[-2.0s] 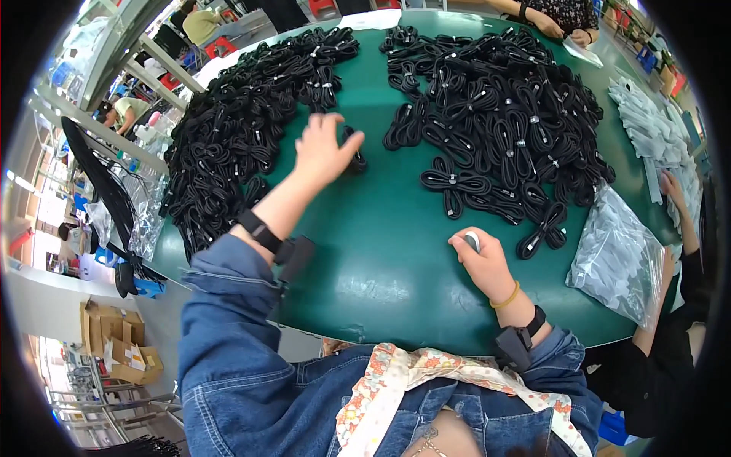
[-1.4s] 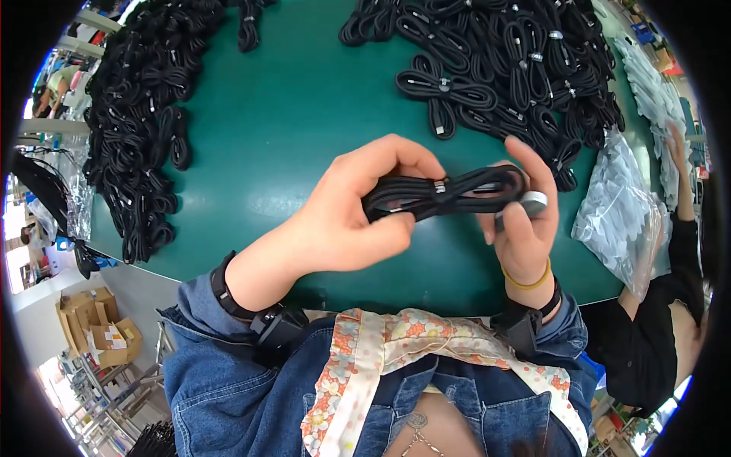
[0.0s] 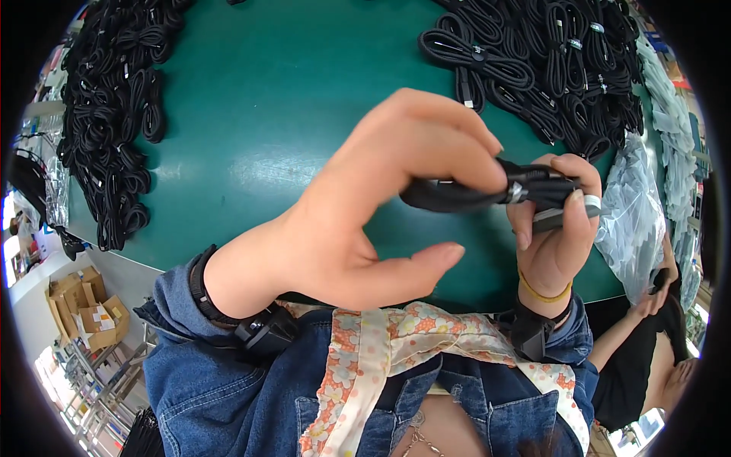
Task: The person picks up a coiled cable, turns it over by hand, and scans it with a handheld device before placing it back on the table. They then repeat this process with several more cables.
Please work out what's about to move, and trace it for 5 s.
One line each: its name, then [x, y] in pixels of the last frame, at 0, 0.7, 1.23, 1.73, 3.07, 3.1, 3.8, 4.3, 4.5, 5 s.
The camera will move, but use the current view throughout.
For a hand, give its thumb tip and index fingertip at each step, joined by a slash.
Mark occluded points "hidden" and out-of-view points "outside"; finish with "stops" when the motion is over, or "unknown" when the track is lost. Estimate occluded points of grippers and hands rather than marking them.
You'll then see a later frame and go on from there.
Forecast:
small gray and white handheld device: [568, 213] [576, 230] [558, 239] [576, 190] [516, 187] [516, 187] [498, 160] [496, 171] [502, 205] [565, 235]
coiled black cable: [491, 187] [478, 179] [471, 183] hidden hidden hidden hidden hidden hidden hidden
coiled black cable: hidden hidden hidden hidden hidden hidden [320, 103] [305, 45] [421, 151] [465, 191]
bunch of coiled black cables: hidden hidden hidden hidden [217, 52] [219, 59] [178, 94] stops
left hand: [435, 225]/[488, 173] [428, 202]/[456, 122] [425, 158]/[410, 66] [284, 46]/[315, 36] [263, 40]/[259, 9] [268, 45]/[265, 14] [355, 22]/[365, 12] [310, 46]/[305, 22] [387, 98]/[366, 59] [457, 226]/[445, 88]
right hand: [582, 199]/[554, 137] [550, 221]/[585, 141] [520, 230]/[536, 169] [590, 168]/[574, 113] [501, 187]/[484, 164] [499, 185]/[482, 163] [477, 146]/[464, 137] [475, 161]/[459, 144] [471, 209]/[470, 151] [530, 260]/[519, 172]

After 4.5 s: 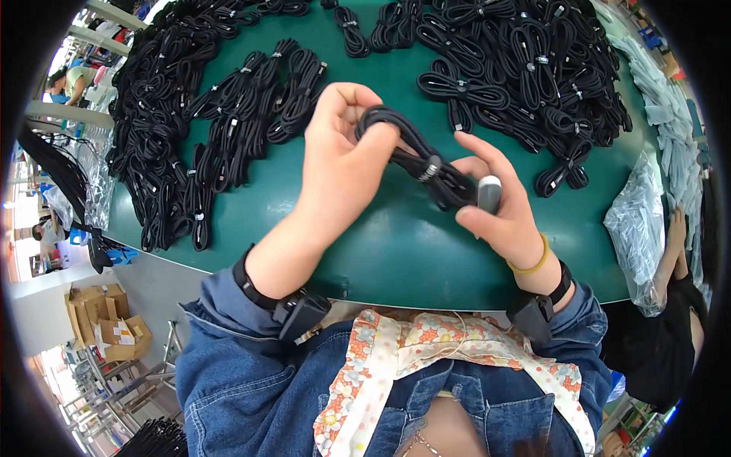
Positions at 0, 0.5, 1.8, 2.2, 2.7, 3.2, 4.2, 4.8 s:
small gray and white handheld device: [488, 198] [538, 204] [531, 210] [526, 212] [535, 219] [537, 212] [520, 215] [524, 206]
coiled black cable: [418, 160] [448, 179] [439, 181] [437, 174] [448, 184] [452, 184] [448, 169] [451, 177]
left hand: [390, 124]/[374, 98] [439, 197]/[423, 109] [446, 189]/[421, 157] [430, 165]/[413, 131] [384, 134]/[420, 125] [371, 132]/[425, 122] [423, 149]/[410, 152] [434, 151]/[422, 170]
right hand: [462, 203]/[457, 159] [509, 228]/[495, 167] [527, 219]/[488, 204] [511, 215]/[485, 203] [519, 226]/[491, 205] [532, 215]/[491, 200] [533, 202]/[503, 181] [532, 186]/[504, 171]

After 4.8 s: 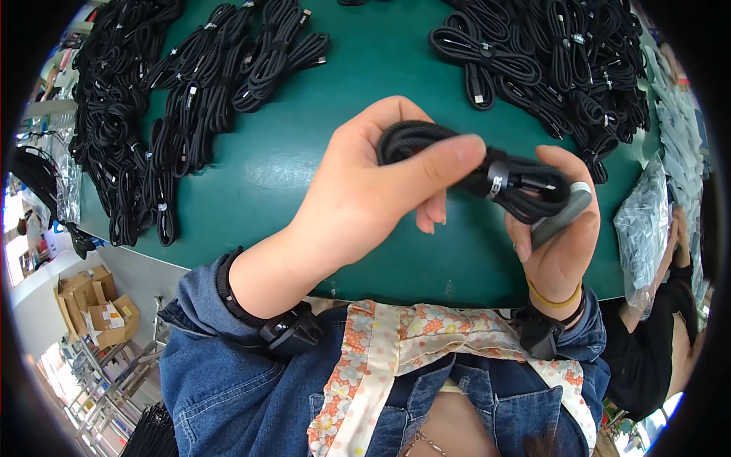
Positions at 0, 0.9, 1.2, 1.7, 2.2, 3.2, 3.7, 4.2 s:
small gray and white handheld device: [561, 216] [550, 199] [584, 214] [584, 220] [578, 220] [589, 200] [564, 169] [459, 157]
coiled black cable: [264, 69] [379, 53] [503, 173] [502, 158] [498, 148] [496, 189] [495, 127] hidden
coiled black cable: [302, 54] [302, 54] [302, 54] [302, 54] [302, 54] [302, 54] [311, 72] [379, 134]
left hand: [468, 138]/[443, 156] [339, 72]/[355, 30] [447, 200]/[470, 115] [468, 226]/[458, 86] [471, 172]/[440, 82] [454, 142]/[420, 198] [297, 91]/[291, 55] [368, 133]/[367, 92]
right hand: [576, 197]/[540, 166] [550, 177]/[528, 127] [560, 233]/[554, 144] [559, 239]/[563, 134] [542, 235]/[548, 139] [581, 217]/[538, 182] [534, 174]/[514, 149] [440, 182]/[438, 126]

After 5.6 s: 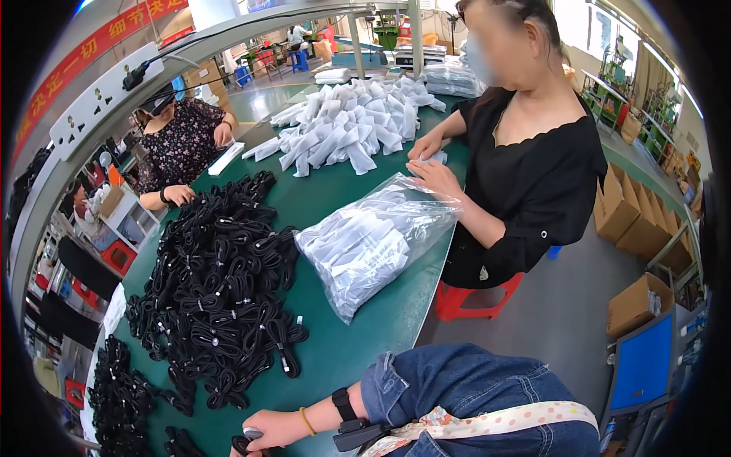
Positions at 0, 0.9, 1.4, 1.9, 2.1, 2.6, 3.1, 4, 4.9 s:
small gray and white handheld device: [251, 434] [253, 434] [251, 427] [254, 423] [251, 412] [255, 420] [257, 412] [255, 412] outside
coiled black cable: [243, 446] [234, 451] [231, 451] [235, 447] [236, 442] [241, 448] [235, 435] [239, 442] outside
left hand: [254, 445]/[252, 436] [208, 451]/[215, 444] outside/[207, 449] outside/[207, 444] outside/[211, 439] outside/[216, 445] [229, 456]/[222, 440] outside/[232, 454] outside
right hand: [253, 447]/[257, 441] [260, 451]/[251, 440] [249, 444]/[243, 437] [249, 440]/[241, 433] [240, 428]/[235, 425] [244, 430]/[234, 423] [254, 425]/[230, 406] [255, 433]/[243, 412] outside

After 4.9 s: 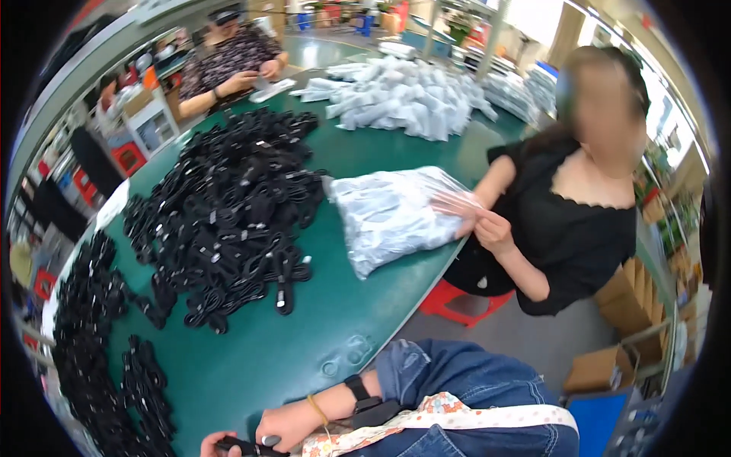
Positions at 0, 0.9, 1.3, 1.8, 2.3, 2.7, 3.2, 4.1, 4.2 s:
small gray and white handheld device: [271, 441] [266, 437] [254, 351] [293, 330] [248, 333] [238, 339] [235, 339] [245, 352] [245, 352]
coiled black cable: [247, 448] outside [184, 330] hidden hidden hidden hidden hidden hidden
coiled black cable: [150, 364] [150, 364] [150, 364] [144, 353] [165, 376] [191, 378] [202, 365] [206, 369] [206, 369]
left hand: [240, 448]/[229, 434] outside outside [163, 370]/[149, 370] [156, 370]/[152, 371] [200, 392]/[186, 382] [208, 382]/[177, 359] [204, 384]/[184, 361] [204, 384]/[184, 361]
right hand: [281, 450]/[273, 446] [272, 452]/[266, 446] [220, 331]/[218, 341] [275, 316]/[266, 324] [228, 321]/[224, 328] [221, 336]/[217, 338] [232, 364]/[211, 329] [249, 386]/[230, 333] [249, 386]/[231, 333]

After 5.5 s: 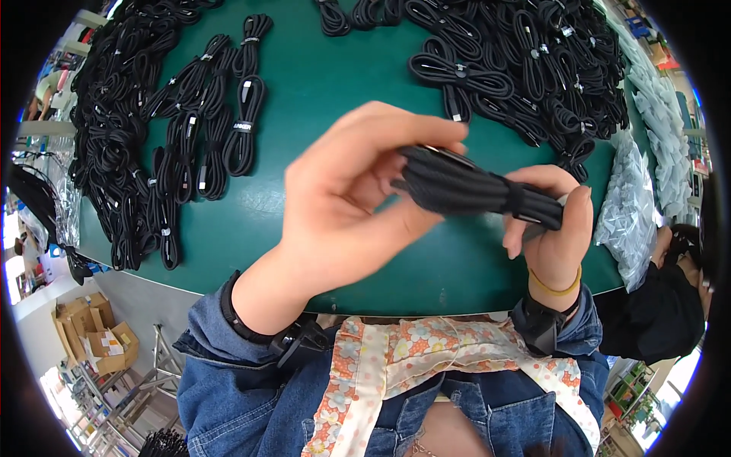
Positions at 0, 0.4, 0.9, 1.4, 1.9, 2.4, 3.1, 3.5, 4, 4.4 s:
small gray and white handheld device: [541, 226] [583, 211] [530, 205] [560, 196] [564, 214] [562, 229] [524, 233] [514, 239] [553, 178] [567, 187]
coiled black cable: [482, 191] [475, 185] [446, 235] hidden hidden hidden hidden hidden hidden hidden
coiled black cable: [243, 126] [243, 126] [265, 114] [284, 105] [445, 173] [453, 187] [488, 194] [484, 192] [469, 198] [580, 69]
left hand: [445, 195]/[445, 124] [434, 181]/[414, 157] [298, 75]/[280, 66] [281, 122]/[262, 97] [441, 212]/[434, 144] [453, 237]/[441, 151] [435, 190]/[460, 142] [416, 145]/[452, 142] [398, 128]/[391, 88] [255, 85]/[227, 66]
right hand: [578, 205]/[518, 165] [571, 202]/[527, 187] [526, 185]/[504, 200] [588, 147]/[567, 117] [514, 224]/[545, 138] [505, 226]/[545, 157] [579, 183]/[535, 193] [566, 158]/[530, 188] [531, 163]/[509, 203] [582, 141]/[545, 134]

